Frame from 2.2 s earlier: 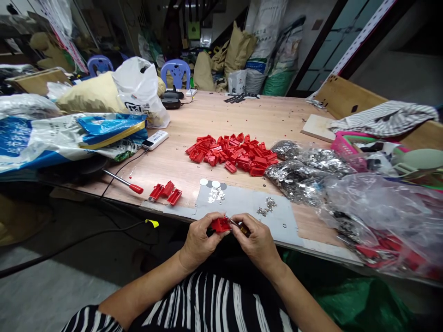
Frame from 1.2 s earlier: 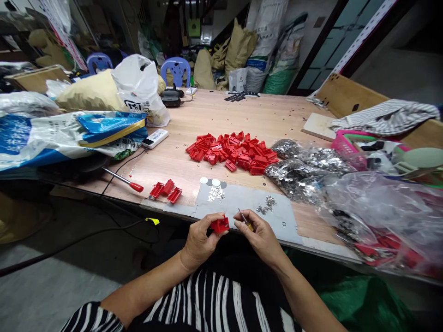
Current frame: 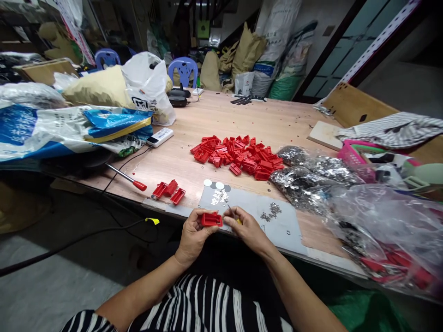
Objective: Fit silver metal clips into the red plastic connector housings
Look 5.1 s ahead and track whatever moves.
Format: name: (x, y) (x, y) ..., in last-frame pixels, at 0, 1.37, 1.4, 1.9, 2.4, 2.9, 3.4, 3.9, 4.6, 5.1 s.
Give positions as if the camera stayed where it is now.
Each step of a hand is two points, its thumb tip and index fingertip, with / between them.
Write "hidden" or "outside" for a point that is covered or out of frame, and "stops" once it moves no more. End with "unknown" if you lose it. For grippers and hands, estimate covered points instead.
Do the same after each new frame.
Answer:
small yellow-handled screwdriver: (235, 217) (232, 222) (231, 222) (232, 220) (230, 220) (225, 221) (222, 222) (232, 217) (230, 220) (227, 212)
left hand: (218, 226)/(211, 214) (216, 220)/(214, 200) (216, 220)/(214, 201) (217, 221)/(216, 203) (217, 221)/(216, 203) (216, 220)/(220, 207) (215, 219)/(219, 207) (217, 219)/(215, 207) (211, 208)/(217, 211) (214, 210)/(215, 215)
right hand: (224, 218)/(225, 218) (226, 223)/(219, 224) (226, 224)/(219, 226) (224, 224)/(220, 218) (229, 222)/(223, 216) (225, 221)/(219, 219) (222, 221)/(219, 222) (231, 219)/(226, 216) (225, 224)/(218, 213) (227, 212)/(219, 215)

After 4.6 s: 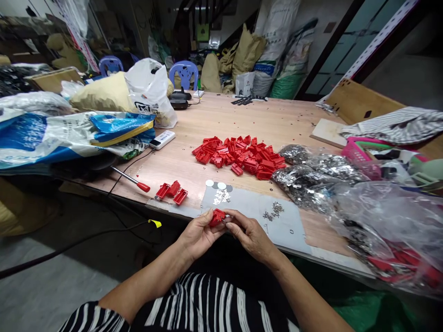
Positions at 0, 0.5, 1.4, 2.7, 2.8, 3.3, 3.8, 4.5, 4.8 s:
small yellow-handled screwdriver: (232, 219) (229, 211) (242, 190) (241, 205) (241, 206) (242, 205) (238, 210) (246, 208) (277, 207)
red plastic connector housing: (217, 218) (218, 216) (189, 200) stops
red plastic connector housing: (237, 170) (237, 170) (229, 183) (214, 213) (216, 214) (219, 215) (223, 222) stops
left hand: (213, 208)/(219, 211) (216, 210)/(217, 214) (206, 208)/(203, 193) (220, 221)/(217, 207) (221, 221)/(218, 205) (220, 216)/(219, 203) (222, 214)/(224, 216) (221, 214)/(225, 216) (219, 217)/(222, 211)
right hand: (227, 223)/(220, 213) (229, 211)/(221, 215) (233, 190)/(234, 189) (235, 205)/(230, 203) (235, 207)/(231, 205) (236, 206)/(231, 205) (228, 210)/(226, 210) (239, 208)/(236, 208) (267, 204)/(265, 205)

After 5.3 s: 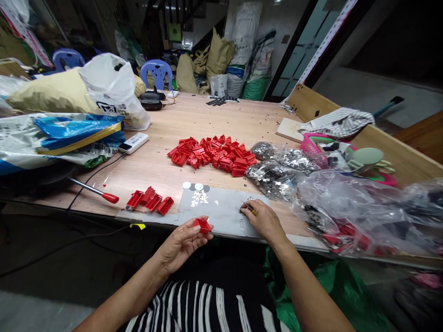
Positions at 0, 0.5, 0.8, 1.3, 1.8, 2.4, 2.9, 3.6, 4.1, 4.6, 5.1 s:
small yellow-handled screwdriver: (250, 208) (244, 204) (240, 201) (225, 216) (218, 221) (219, 223) (220, 237) (211, 213) (216, 211) (214, 217) (214, 218)
red plastic connector housing: (202, 225) (207, 227) (202, 224) (200, 222) (200, 227) (205, 234) (205, 246) (187, 217) (195, 215) (192, 216) (196, 218)
left hand: (201, 228)/(207, 219) (201, 223)/(207, 216) (205, 227)/(205, 216) (205, 227)/(204, 214) (206, 230)/(207, 217) (210, 238)/(214, 225) (210, 254)/(214, 239) (192, 221)/(189, 206) (199, 219)/(196, 202) (196, 217)/(192, 200) (198, 216)/(197, 201)
right hand: (245, 209)/(243, 208) (241, 203)/(239, 204) (237, 204)/(235, 203) (214, 215)/(214, 217) (211, 222)/(207, 226) (209, 230)/(216, 227) (215, 243)/(216, 239) (210, 215)/(209, 217) (213, 212)/(210, 213) (211, 220)/(210, 221) (205, 221)/(207, 224)

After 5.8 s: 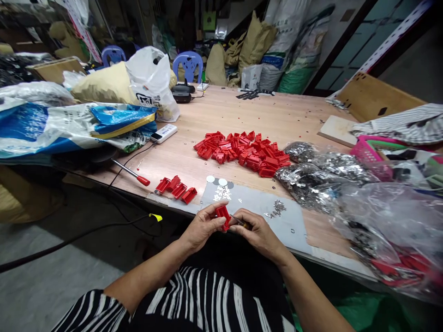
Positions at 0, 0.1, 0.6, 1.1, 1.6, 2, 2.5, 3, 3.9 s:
small yellow-handled screwdriver: (238, 220) (240, 221) (238, 220) (231, 222) (230, 222) (225, 220) (234, 220) (234, 221) (248, 220)
red plastic connector housing: (223, 217) (223, 217) (218, 213) (219, 214) (218, 213) (218, 215) (215, 213) (221, 218) (213, 210)
left hand: (227, 219)/(228, 202) (227, 219)/(228, 201) (225, 223)/(224, 207) (223, 222)/(228, 208) (223, 222)/(228, 208) (223, 222)/(227, 210) (220, 210)/(217, 207) (217, 208)/(222, 211) (214, 216)/(214, 215)
right hand: (231, 226)/(230, 228) (231, 226)/(230, 225) (236, 222)/(229, 215) (231, 223)/(224, 222) (232, 223)/(224, 221) (229, 222)/(224, 223) (238, 221)/(230, 210) (231, 224)/(223, 212) (240, 222)/(236, 213)

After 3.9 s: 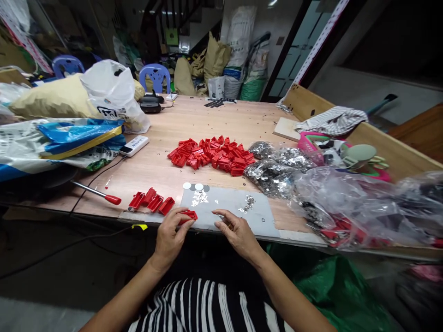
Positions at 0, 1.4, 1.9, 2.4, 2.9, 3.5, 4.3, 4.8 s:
small yellow-handled screwdriver: (223, 219) (231, 193) (255, 207) (251, 205) (231, 214) (224, 218) (221, 226) (224, 222)
red plastic connector housing: (188, 216) (163, 203) stops
red plastic connector housing: hidden (221, 196) (204, 222) (206, 222) (204, 222) (206, 226) (209, 235) (208, 234)
left hand: (191, 221)/(192, 220) (202, 219)/(196, 200) (207, 226)/(201, 212) (210, 228)/(203, 214) (207, 228)/(204, 215) (203, 219)/(212, 213) (208, 224)/(213, 228) (208, 224)/(212, 220)
right hand: (216, 222)/(212, 214) (223, 194)/(221, 194) (255, 209)/(249, 205) (244, 205)/(241, 200) (220, 215)/(219, 215) (218, 218)/(215, 219) (215, 228)/(209, 231) (215, 224)/(220, 227)

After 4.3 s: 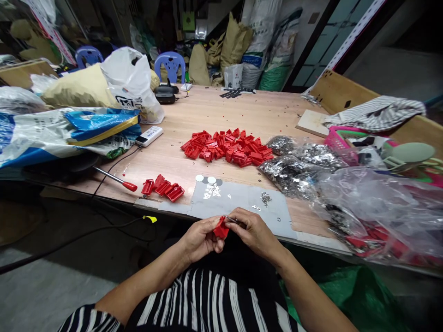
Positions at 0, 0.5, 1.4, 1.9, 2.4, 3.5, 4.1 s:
small yellow-handled screwdriver: (235, 221) (238, 218) (241, 201) (239, 196) (233, 192) (229, 207) (231, 217)
red plastic connector housing: (221, 229) (221, 228) (214, 213) (213, 213) (210, 213) (215, 216) (211, 211)
left hand: (221, 218)/(226, 223) (222, 218)/(226, 215) (219, 218)/(219, 208) (218, 218)/(216, 208) (216, 217)/(214, 208) (220, 219)/(220, 209) (215, 217)/(219, 205)
right hand: (228, 222)/(222, 226) (229, 219)/(234, 223) (230, 204)/(230, 206) (237, 199)/(234, 198) (233, 197)/(232, 195) (220, 209)/(222, 209) (228, 217)/(224, 218)

